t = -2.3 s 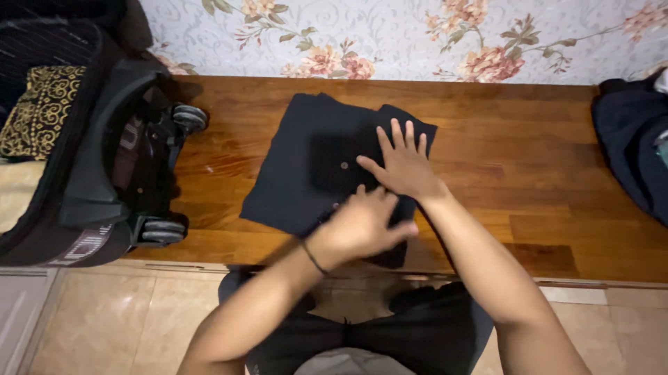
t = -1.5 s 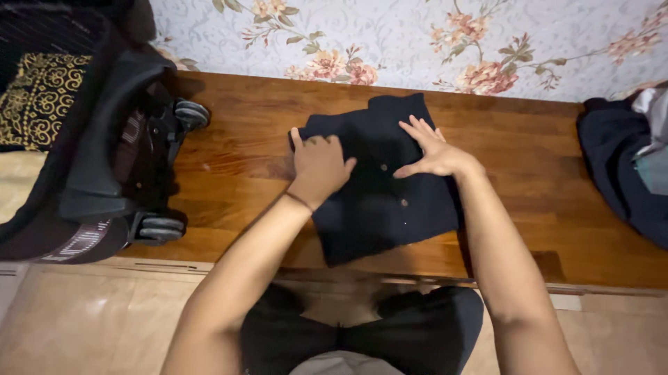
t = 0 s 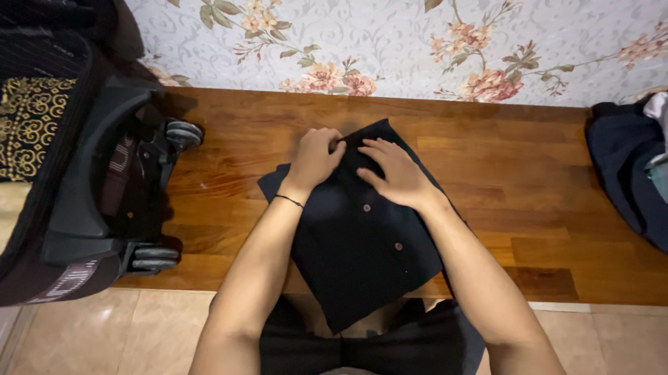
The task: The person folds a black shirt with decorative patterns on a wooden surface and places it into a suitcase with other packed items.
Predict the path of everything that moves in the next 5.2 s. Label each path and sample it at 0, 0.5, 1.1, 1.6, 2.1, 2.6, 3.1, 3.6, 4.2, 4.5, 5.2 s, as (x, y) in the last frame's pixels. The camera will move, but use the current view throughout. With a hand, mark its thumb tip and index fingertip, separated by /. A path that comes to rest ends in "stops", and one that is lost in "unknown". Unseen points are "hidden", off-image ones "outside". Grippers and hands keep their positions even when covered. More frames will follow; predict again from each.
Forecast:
black buttoned shirt: (357, 221) (355, 221) (356, 220) (358, 217) (381, 185) (380, 178) (370, 174) (358, 173) (372, 165) (367, 163) (354, 170)
left hand: (345, 143)/(341, 141) (342, 135)/(347, 127) (345, 151)/(355, 135) (338, 138)/(337, 125) (361, 164)/(342, 130) (367, 159)/(353, 125) (357, 157)/(351, 114) (338, 140)/(334, 114) (317, 105)/(330, 99) (327, 110)/(325, 98) (354, 160)/(355, 128)
right hand: (361, 174)/(361, 148) (365, 169)/(365, 145) (367, 166)/(367, 147) (356, 178)/(367, 141) (388, 147)/(420, 121) (382, 147)/(397, 117) (373, 142)/(393, 116) (361, 143)/(378, 117) (311, 149)/(317, 117) (287, 185)/(302, 149) (360, 173)/(367, 144)

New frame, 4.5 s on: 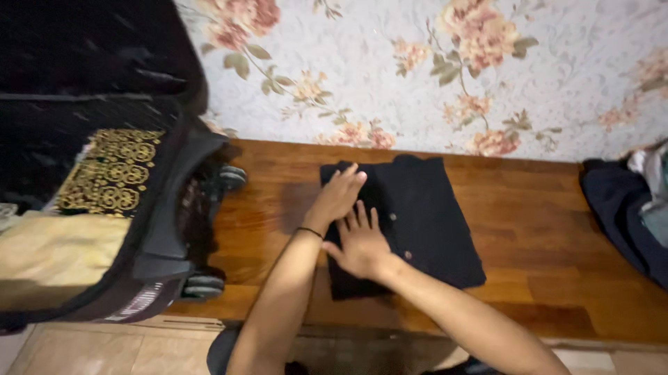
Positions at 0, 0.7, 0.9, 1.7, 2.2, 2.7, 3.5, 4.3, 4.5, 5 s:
black buttoned shirt: (399, 225) (388, 231) (391, 235) (382, 240) (387, 243) (385, 265) (386, 213) (387, 211) (389, 212) (393, 213)
left hand: (361, 177)/(358, 167) (387, 221)/(386, 193) (391, 227)/(384, 193) (385, 235)/(383, 199) (379, 221)/(367, 187) (361, 223)/(366, 177) (365, 218)/(373, 208) (358, 221)/(366, 208) (365, 242)/(371, 222) (400, 200)/(388, 175)
right hand: (326, 244)/(340, 211) (396, 234)/(401, 208) (401, 272)/(413, 238) (400, 191)/(411, 166) (404, 199)/(412, 178) (419, 238)/(416, 207) (426, 238)/(420, 214) (440, 229)/(434, 210) (444, 240)/(432, 219) (394, 204)/(397, 174)

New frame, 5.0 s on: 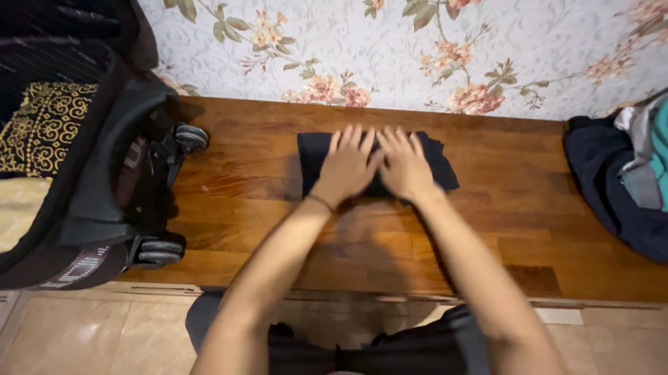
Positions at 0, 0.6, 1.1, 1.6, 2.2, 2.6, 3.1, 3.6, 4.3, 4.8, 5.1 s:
black buttoned shirt: (376, 165) (377, 170) (345, 168) (365, 198) (417, 183) (425, 189) (423, 188) (421, 189) (427, 187) (437, 185) (438, 184)
left hand: (383, 151)/(372, 123) (377, 188)/(369, 147) (344, 156)/(330, 133) (326, 134)/(323, 129) (354, 171)/(349, 159) (365, 176)/(353, 170) (368, 175)/(367, 158) (349, 162)/(336, 172) (376, 189)/(378, 175) (383, 206)/(374, 173) (379, 199)/(372, 175)
right hand: (377, 155)/(382, 123) (386, 159)/(390, 140) (398, 160)/(394, 181) (347, 190)/(351, 156) (378, 165)/(371, 144) (399, 168)/(397, 157) (379, 179)/(382, 164) (387, 179)/(382, 171) (386, 170)/(379, 168) (401, 150)/(398, 150) (411, 142)/(405, 143)

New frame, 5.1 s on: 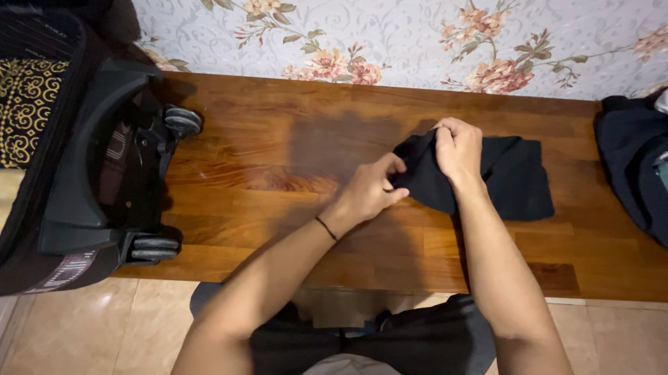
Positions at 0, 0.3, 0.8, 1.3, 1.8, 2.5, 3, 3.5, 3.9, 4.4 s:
black buttoned shirt: (472, 176) (477, 177) (481, 176) (477, 178) (448, 178) (392, 156) (403, 166) (395, 162) (396, 159) (396, 156)
left hand: (406, 190)/(400, 164) (415, 196)/(419, 183) (416, 206)/(419, 200) (383, 160)/(387, 145) (386, 149)/(378, 125) (357, 135)/(358, 123) (351, 136)/(349, 127) (348, 125)/(348, 116) (344, 135)/(341, 135) (349, 125)/(344, 121)
right hand: (443, 128)/(436, 129) (447, 127)/(439, 133) (429, 138)/(425, 145) (426, 146)/(442, 139) (404, 136)/(400, 122) (394, 150)/(403, 121) (428, 144)/(424, 128) (443, 137)/(451, 130) (459, 129)/(466, 129) (460, 128)/(470, 119)

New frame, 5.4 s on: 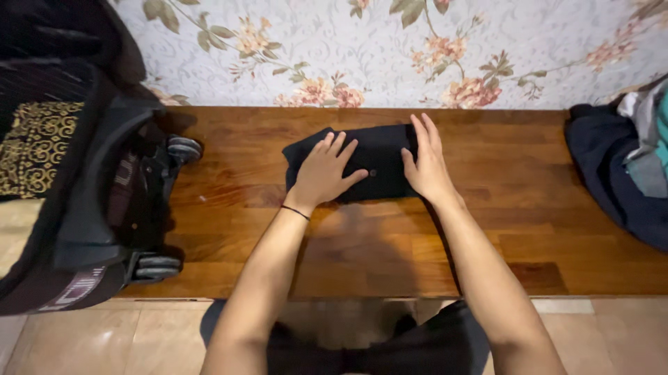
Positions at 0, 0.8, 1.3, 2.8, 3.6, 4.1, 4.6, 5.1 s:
black buttoned shirt: (360, 164) (365, 166) (369, 160) (319, 144) (262, 159) (177, 189) (171, 237) (192, 233)
left hand: (365, 173)/(353, 139) (318, 145)/(290, 143) (330, 134)/(311, 127) (324, 153)/(305, 133) (264, 197)/(230, 162) (98, 168)/(69, 146) (138, 243)/(136, 222) (148, 243)/(137, 218)
right hand: (405, 151)/(416, 117) (406, 151)/(426, 142) (401, 148)/(404, 138) (347, 176)/(349, 164) (332, 195)/(325, 183) (261, 198)/(257, 191) (257, 243)/(273, 231) (259, 252)/(278, 224)

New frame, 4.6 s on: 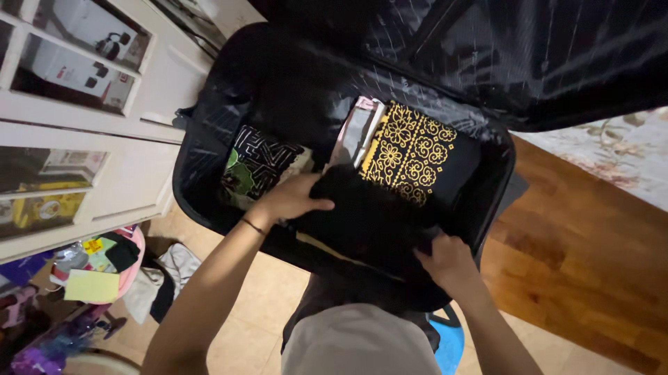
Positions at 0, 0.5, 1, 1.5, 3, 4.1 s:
black buttoned shirt: (365, 219) (387, 219) (385, 215) (387, 217) (399, 213) (465, 232)
left hand: (332, 206)/(330, 184) (329, 202)/(325, 175) (333, 225)/(365, 177) (356, 219)/(373, 185) (372, 236)/(362, 199) (441, 239)/(442, 202)
right hand: (416, 248)/(431, 242) (416, 258)/(442, 241) (380, 250)/(395, 200) (374, 247)/(390, 214) (375, 257)/(392, 218) (391, 252)/(408, 213)

